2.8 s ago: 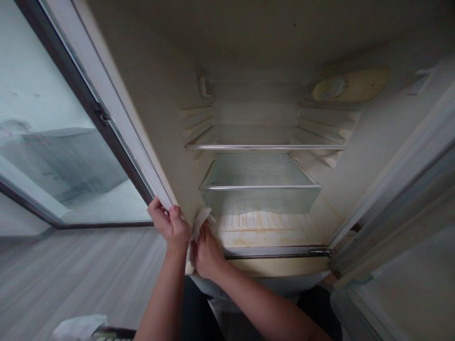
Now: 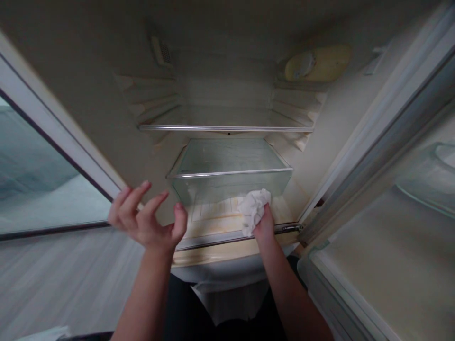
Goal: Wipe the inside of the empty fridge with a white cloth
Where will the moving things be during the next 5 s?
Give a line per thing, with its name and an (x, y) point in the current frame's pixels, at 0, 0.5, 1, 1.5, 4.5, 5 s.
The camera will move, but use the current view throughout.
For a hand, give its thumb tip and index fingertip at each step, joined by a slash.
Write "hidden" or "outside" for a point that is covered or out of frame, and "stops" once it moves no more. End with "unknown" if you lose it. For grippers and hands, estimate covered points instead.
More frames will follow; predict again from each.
white cloth: (254, 208) (233, 200) (232, 229) (236, 256) hidden (184, 209)
clear plastic crisper drawer: (229, 174) (230, 173) (231, 196) (230, 211) (224, 208) (224, 208)
left hand: (181, 206)/(167, 194) (162, 207)/(109, 201) (153, 216)/(109, 200) (134, 223)/(117, 200) unknown
right hand: (265, 202)/(257, 199) (245, 192)/(235, 188) (246, 212)/(235, 215) (254, 234)/(245, 239) unknown

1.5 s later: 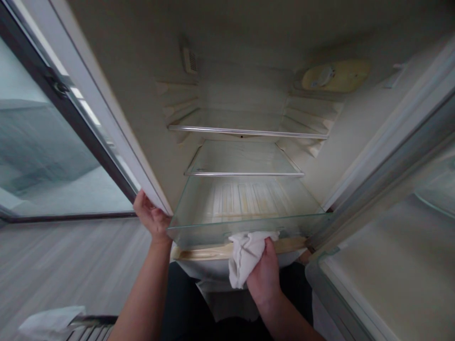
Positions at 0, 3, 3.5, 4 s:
white cloth: (246, 254) hidden (197, 205) hidden
clear plastic crisper drawer: (246, 208) (233, 206) stops

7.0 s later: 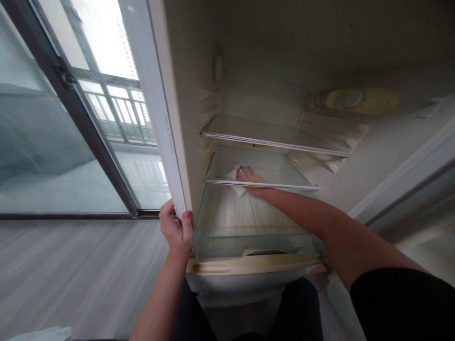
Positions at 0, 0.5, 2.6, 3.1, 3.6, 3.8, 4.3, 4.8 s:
white cloth: (237, 181) (224, 186) hidden (275, 231) (209, 231) (228, 235) (303, 233) (220, 231)
left hand: (188, 214)/(176, 201) (187, 214)/(175, 201) (183, 234)/(175, 216) (218, 244)/(202, 227) stops
right hand: (242, 182)/(236, 178) (229, 183)/(219, 181) unknown

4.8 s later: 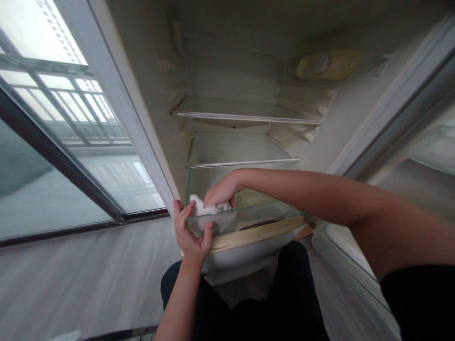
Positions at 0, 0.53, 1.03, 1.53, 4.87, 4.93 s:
white cloth: (210, 210) (225, 203) (302, 195) (295, 204) (264, 207) (256, 208)
right hand: (205, 214)/(213, 218) (233, 209)/(238, 215) (300, 202)/(305, 201) (290, 216)/(296, 215) (265, 214)/(263, 211) (263, 214)/(263, 212)

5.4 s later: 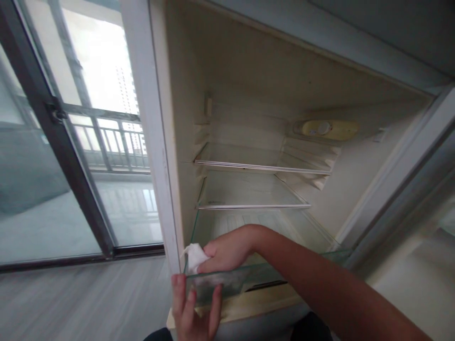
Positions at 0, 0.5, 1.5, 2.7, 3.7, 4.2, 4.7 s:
white cloth: (199, 262) (272, 239) hidden (221, 222) (223, 227) (224, 229) (210, 231)
clear plastic crisper drawer: (256, 248) (256, 246) (256, 212) (259, 220) stops
left hand: (217, 285)/(197, 289) (244, 290)/(248, 281) (247, 248)/(249, 227) (194, 259)/(173, 248) stops
right hand: (195, 278)/(212, 276) (271, 242)/(274, 248) unknown

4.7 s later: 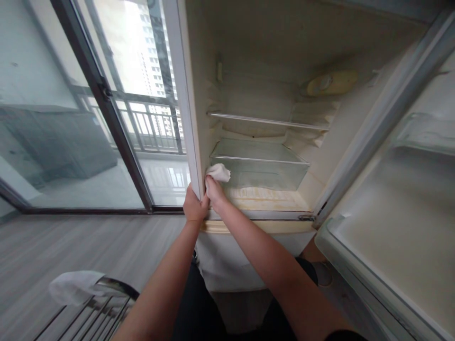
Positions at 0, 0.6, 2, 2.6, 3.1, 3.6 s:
white cloth: (218, 173) (242, 183) (288, 192) (224, 192) (241, 189) (290, 202)
right hand: (207, 175)/(200, 177) (232, 187)/(228, 182) (280, 195)/(285, 195) (213, 200)/(216, 197) (242, 199)/(242, 196) (293, 206)/(288, 206)

